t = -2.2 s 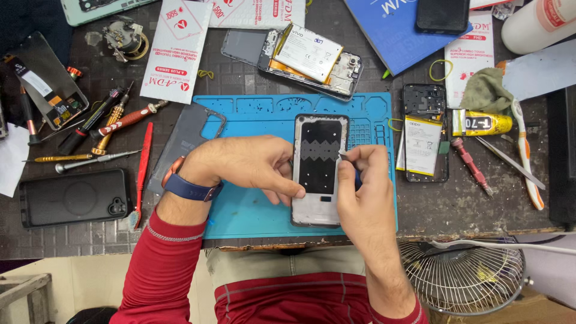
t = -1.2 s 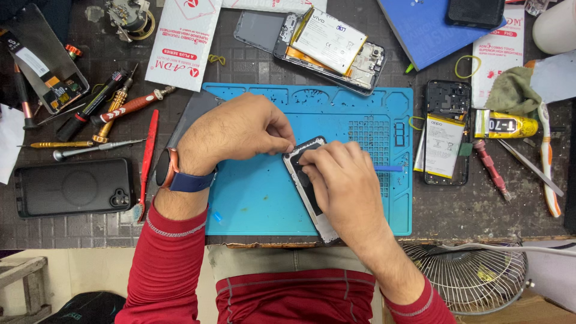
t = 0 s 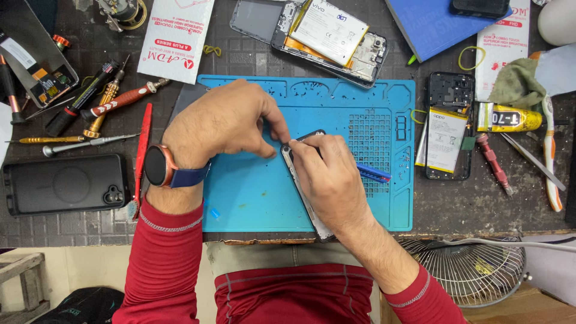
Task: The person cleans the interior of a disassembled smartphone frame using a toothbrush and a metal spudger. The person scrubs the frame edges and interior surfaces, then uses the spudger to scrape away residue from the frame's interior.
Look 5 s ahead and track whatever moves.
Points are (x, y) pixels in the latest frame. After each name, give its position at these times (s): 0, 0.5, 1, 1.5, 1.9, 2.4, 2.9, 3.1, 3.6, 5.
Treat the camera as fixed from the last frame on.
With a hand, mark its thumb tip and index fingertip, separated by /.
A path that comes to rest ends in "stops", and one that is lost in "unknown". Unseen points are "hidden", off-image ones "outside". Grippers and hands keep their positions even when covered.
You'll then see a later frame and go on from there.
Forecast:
blue-handled spudger: (364, 170) (363, 169) (363, 168) (363, 161) (365, 149) (363, 151) (362, 145) (362, 148) (362, 146) (367, 148)
left hand: (265, 155)/(278, 137) (273, 157)/(280, 138) (273, 159)/(279, 138) (274, 159)/(280, 138) (274, 158)/(279, 138) (275, 157)/(279, 136) (276, 158)/(280, 138) (276, 158)/(279, 138) (274, 158)/(280, 138) (275, 170)/(324, 134)
right hand: (298, 156)/(295, 142) (292, 158)/(288, 143) (296, 157)/(289, 142) (292, 160)/(286, 148) (300, 156)/(288, 152) (296, 156)/(287, 151) (296, 156)/(286, 152) (295, 155)/(286, 150) (297, 158)/(288, 154) (300, 168)/(292, 164)

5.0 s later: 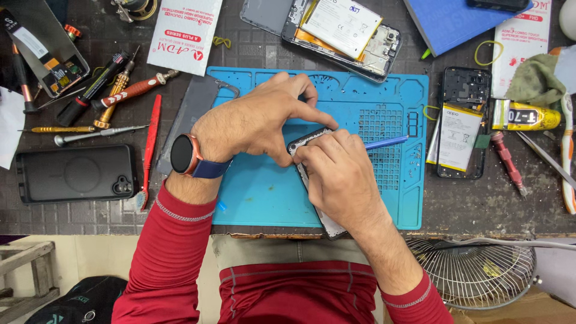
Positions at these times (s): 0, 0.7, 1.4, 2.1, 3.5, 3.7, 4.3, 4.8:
blue-handled spudger: (378, 144) (381, 159) (387, 171) (384, 178) (379, 173) (380, 172) (384, 180) (386, 183)
right hand: (308, 162)/(301, 158) (316, 178)/(306, 172) (323, 191)/(312, 182) (311, 190)/(310, 180) (311, 185)/(303, 173) (311, 183)/(303, 173) (315, 191)/(308, 180) (318, 195)/(309, 182)

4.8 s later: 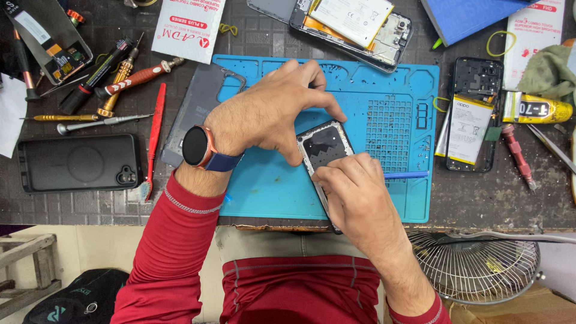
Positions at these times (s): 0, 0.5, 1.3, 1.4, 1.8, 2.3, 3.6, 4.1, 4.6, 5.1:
silver and black phone frame: (336, 175) (336, 175) (335, 175) (336, 175) (337, 177) (337, 176) (345, 170) (345, 171) (385, 139) (349, 152)
blue-handled spudger: (396, 176) (398, 180) (410, 197) (422, 202) (452, 226) (454, 233) hidden (389, 245) (370, 240) (398, 199)
left hand: (289, 162)/(338, 122) (290, 161)/(339, 121) (288, 163)/(340, 122) (288, 163)/(340, 122) (290, 161)/(341, 122) (289, 163)/(342, 121) (304, 175)/(357, 114) (312, 169)/(378, 110) (351, 160)/(345, 161) (323, 152)/(343, 143)
right hand: (325, 187)/(317, 174) (330, 194)/(319, 180) (335, 200)/(330, 190) (345, 198)/(343, 190) (374, 208)/(376, 202) (380, 213)/(382, 206) (426, 190)/(427, 174) (371, 197)/(363, 193) (393, 180)/(380, 181) (385, 200)/(398, 188)

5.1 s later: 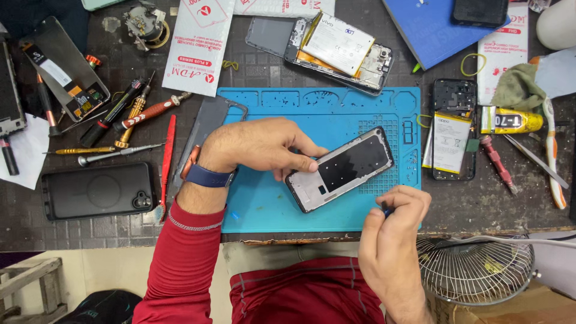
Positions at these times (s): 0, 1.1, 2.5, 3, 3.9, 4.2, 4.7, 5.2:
silver and black phone frame: (340, 169) (327, 171) (325, 172) stops
blue-handled spudger: (387, 210) (355, 196) (353, 179) (350, 175) stops
left hand: (316, 171)/(334, 161) (297, 177)/(292, 168) (292, 174)/(290, 167) (289, 173)/(292, 165) stops
right hand: (376, 211)/(386, 200) (291, 195)/(288, 181) (288, 195)/(283, 184) stops

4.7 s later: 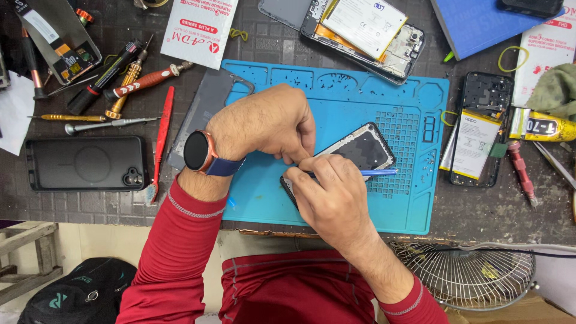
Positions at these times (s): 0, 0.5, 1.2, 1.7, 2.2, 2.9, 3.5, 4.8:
blue-handled spudger: (369, 173) (368, 169) (367, 171) (366, 168) (367, 168) (378, 178) (384, 190) (380, 192)
right hand: (295, 180)/(292, 172) (294, 182)/(290, 176) (293, 182)/(289, 174) (293, 183)/(287, 176) (293, 181)/(287, 176) (310, 200)/(299, 190) (319, 208)/(305, 198) (310, 202)/(299, 190)

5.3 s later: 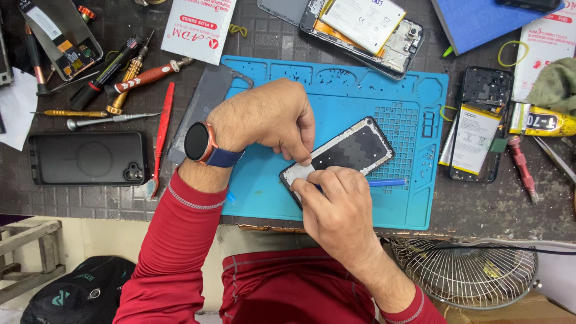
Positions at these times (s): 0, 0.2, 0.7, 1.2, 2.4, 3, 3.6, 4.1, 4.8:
blue-handled spudger: (377, 183) (378, 185) (375, 180) (384, 194) (378, 169) (421, 178) (559, 165) outside (563, 135)
left hand: (303, 163)/(301, 153) (304, 162)/(301, 154) (301, 161)/(302, 153) (303, 162)/(302, 153) (302, 162)/(301, 152) (303, 162)/(303, 152) (300, 156)/(304, 151) (296, 156)/(300, 151) (303, 149)/(305, 144)
right hand: (306, 192)/(296, 181) (305, 193)/(297, 182) (301, 190)/(293, 179) (313, 203)/(304, 193) (317, 212)/(305, 201) (347, 203)/(331, 196) (540, 195)/(531, 182) (557, 182)/(558, 174) (557, 180)/outside

